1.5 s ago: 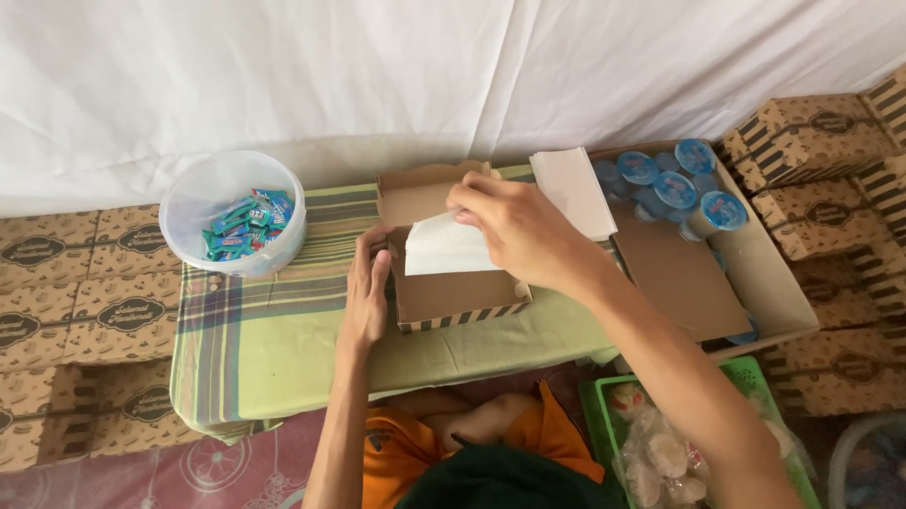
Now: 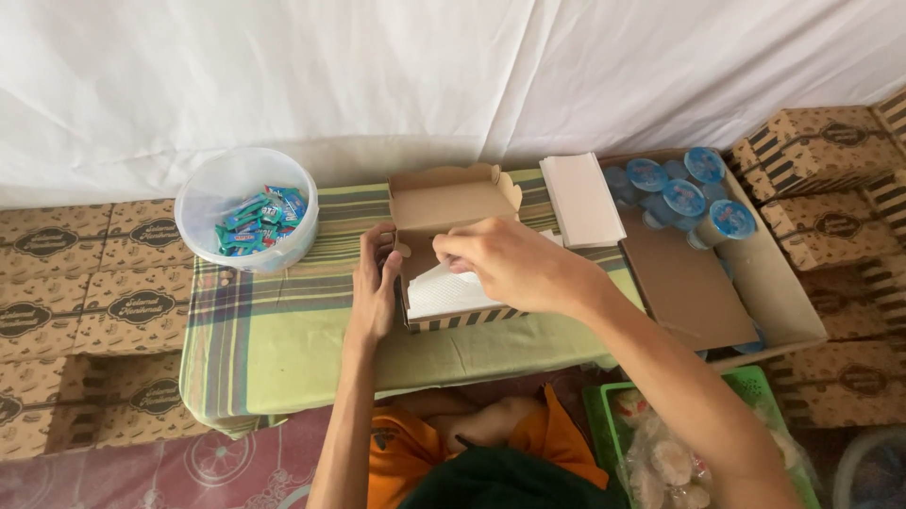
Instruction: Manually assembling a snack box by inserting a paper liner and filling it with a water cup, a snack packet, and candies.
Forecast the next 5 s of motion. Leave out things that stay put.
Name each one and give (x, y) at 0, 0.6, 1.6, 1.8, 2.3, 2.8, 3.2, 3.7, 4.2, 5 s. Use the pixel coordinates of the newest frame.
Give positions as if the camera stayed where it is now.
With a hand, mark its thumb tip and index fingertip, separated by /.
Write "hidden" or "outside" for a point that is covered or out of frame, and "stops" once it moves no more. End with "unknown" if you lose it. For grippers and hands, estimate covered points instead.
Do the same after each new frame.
white paper liner: (460, 284) (460, 280) (450, 271) (453, 272) (449, 281) (449, 279) (449, 275) (450, 264) (457, 260) (458, 267)
left hand: (394, 251)/(395, 227) (396, 250)/(393, 226) (391, 250)/(393, 224) (392, 251)/(393, 227) (419, 274)/(398, 238) (417, 273)/(405, 242) (400, 255)/(413, 243) (401, 252)/(416, 233) (400, 251)/(415, 236) (396, 254)/(403, 225)
right hand: (453, 265)/(443, 269) (448, 251)/(440, 254) (428, 232)/(435, 236) (431, 235)/(433, 237) (433, 233)/(435, 240) (437, 228)/(431, 235) (439, 230)/(439, 232) (442, 263)/(438, 260) (429, 284)/(414, 250) (429, 299)/(432, 275)

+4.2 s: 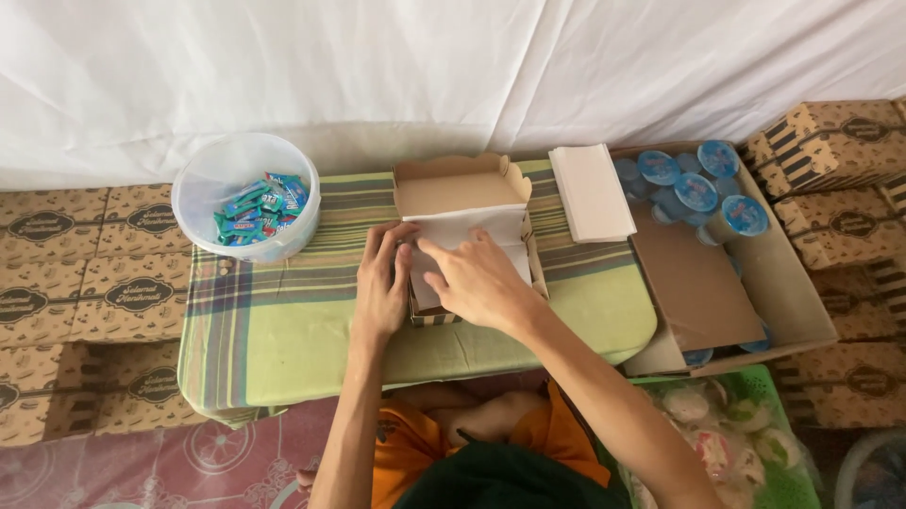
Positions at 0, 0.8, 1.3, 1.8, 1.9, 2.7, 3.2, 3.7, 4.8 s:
white paper liner: (464, 252) (465, 259) (462, 262) (464, 271) (465, 270) (459, 259) stops
left hand: (406, 242)/(421, 226) (402, 245)/(409, 214) stops
right hand: (435, 276)/(420, 240) (435, 291)/(438, 267) (450, 285)/(438, 246) (466, 227)/(421, 177) (463, 227)/(429, 180) (442, 266)/(437, 243) (439, 287)/(438, 258) (433, 286)/(434, 263) (434, 295)/(438, 307)

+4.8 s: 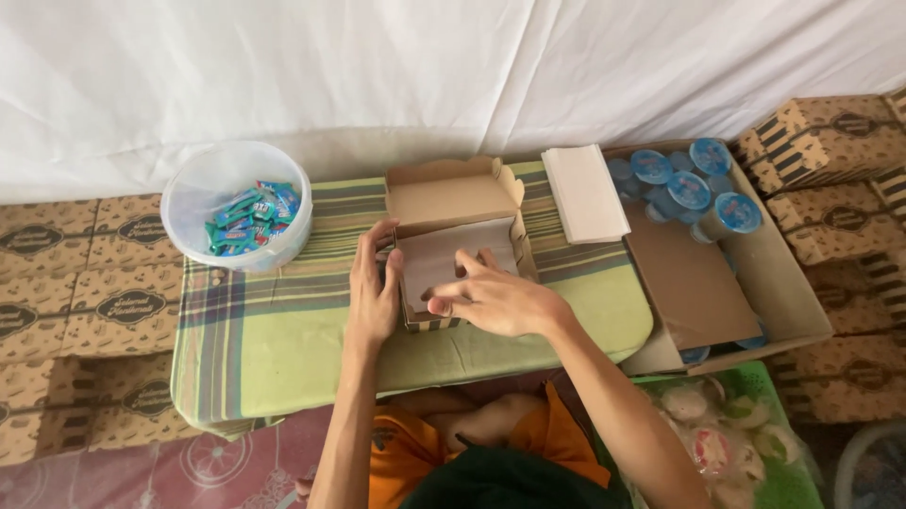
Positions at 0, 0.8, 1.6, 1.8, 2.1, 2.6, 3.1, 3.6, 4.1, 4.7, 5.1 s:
white paper liner: (454, 263) (475, 258) stops
open cardboard snack box: (457, 254) (463, 249) (466, 251) (462, 247) stops
water cup with blue lid: (731, 218) (731, 218) (731, 218) (731, 218) (728, 211) (710, 236) (678, 236) (669, 235) (667, 243) (675, 228) (679, 231)
left hand: (393, 251)/(399, 221) (392, 264)/(405, 229) (405, 247)/(400, 215) (407, 246)/(400, 215) (403, 245)/(400, 216) (410, 244)/(403, 215) stops
right hand: (428, 299)/(433, 310) (542, 260)/(543, 208) (610, 236)/(617, 222) (672, 230)/(691, 205) (681, 257)/(691, 219) (686, 259)/(716, 209) (671, 266)/(678, 214) (658, 235)/(695, 211) (655, 263)/(668, 212) (658, 228)/(700, 204) (655, 226)/(705, 210)

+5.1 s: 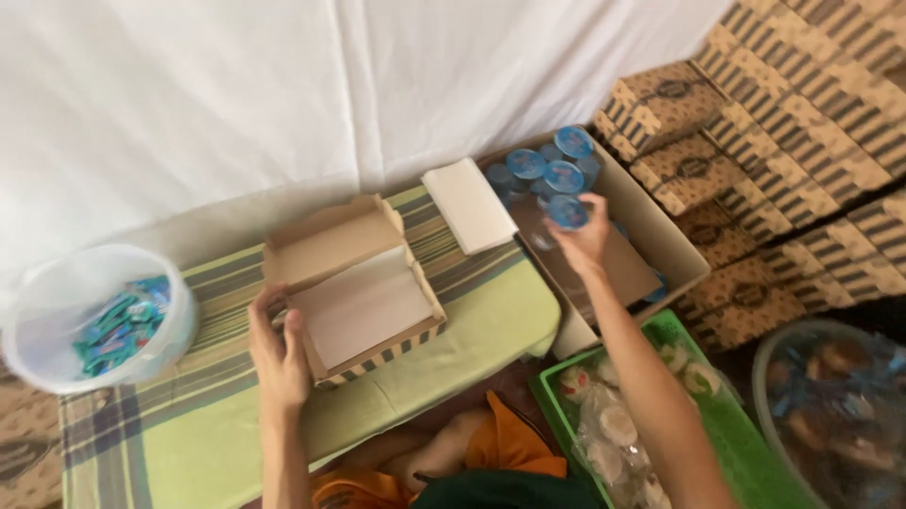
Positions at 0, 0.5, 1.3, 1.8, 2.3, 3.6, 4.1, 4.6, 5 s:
water cup with blue lid: (562, 219) (516, 232) (330, 332) (325, 329) (324, 334) (332, 335) stops
left hand: (292, 310)/(281, 287) (286, 318)/(278, 289) (273, 320)/(282, 292) (276, 317)/(290, 298) (275, 317)/(294, 311) (298, 323)/(300, 319) (302, 317)/(303, 311) stops
right hand: (541, 220)/(577, 195) (514, 208)/(516, 191) (299, 339)/(333, 305) (312, 330)/(334, 288) (308, 329)/(330, 293) (591, 291)/(581, 263) (595, 297)/(590, 285) (584, 271)/(566, 247) (531, 237)/(524, 212)

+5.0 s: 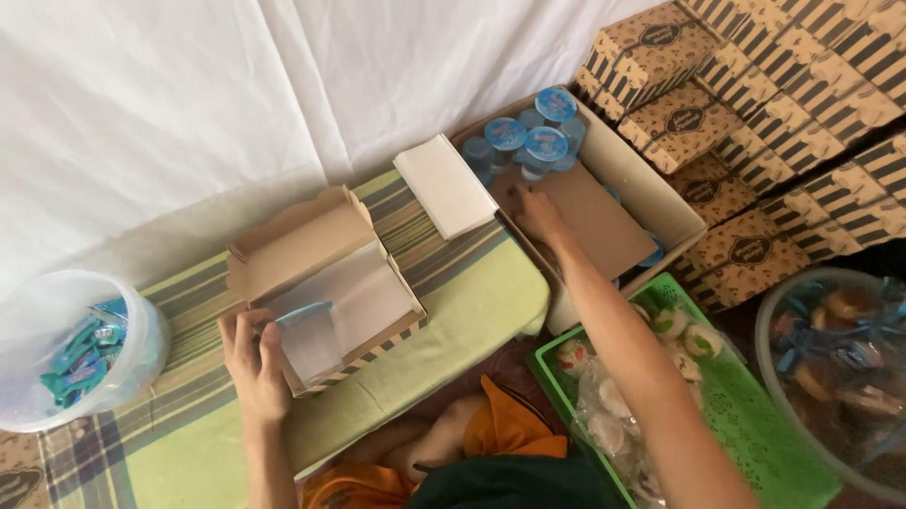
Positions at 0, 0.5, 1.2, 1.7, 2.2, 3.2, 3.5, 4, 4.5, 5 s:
thin clear straw: hidden hidden hidden (532, 220) (324, 282) (321, 296) hidden hidden hidden hidden
right hand: (520, 216)/(511, 190) (524, 218)/(530, 212) (527, 206)/(531, 201) (573, 175)/(573, 176) (357, 247)/(355, 245) (348, 278)/(338, 277) (340, 265)/(344, 277) (545, 269)/(546, 307) (612, 359)/(615, 351) (629, 389)/(596, 341)

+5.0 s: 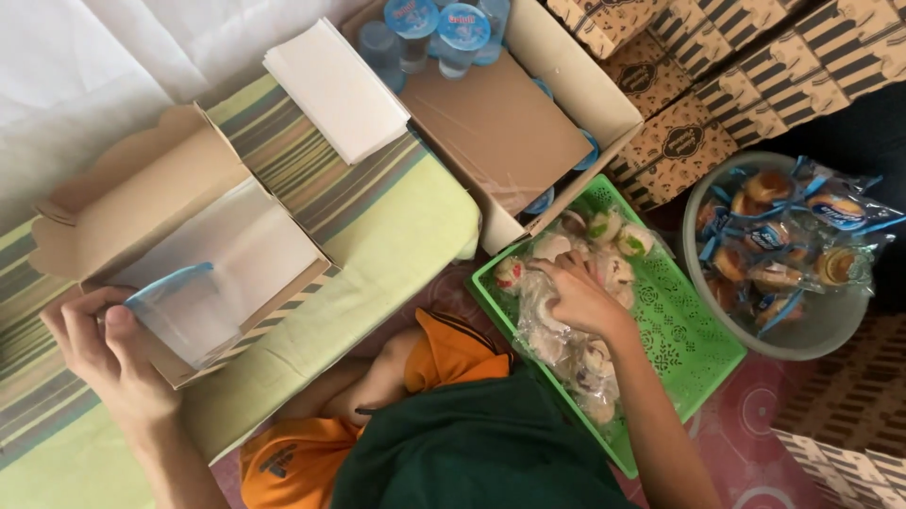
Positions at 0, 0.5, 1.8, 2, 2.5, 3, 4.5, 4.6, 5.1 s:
open cardboard snack box: (187, 250) (191, 251) (190, 269) (185, 270) stops
wrapped white and red cake: hidden (576, 280) (369, 267) (352, 272) (334, 286) (322, 280) (219, 295) (231, 299) (265, 303)
left hand: (121, 316)/(134, 303) (119, 315)/(135, 302) (104, 327)/(124, 315) stops
right hand: (565, 309)/(532, 263) (586, 282)/(587, 290) (418, 306)/(423, 243) (419, 296)/(405, 235) (348, 297)/(379, 225) (343, 287)/(376, 213) (243, 311)/(198, 286) (251, 309)/(211, 292) (264, 293)/(223, 287)

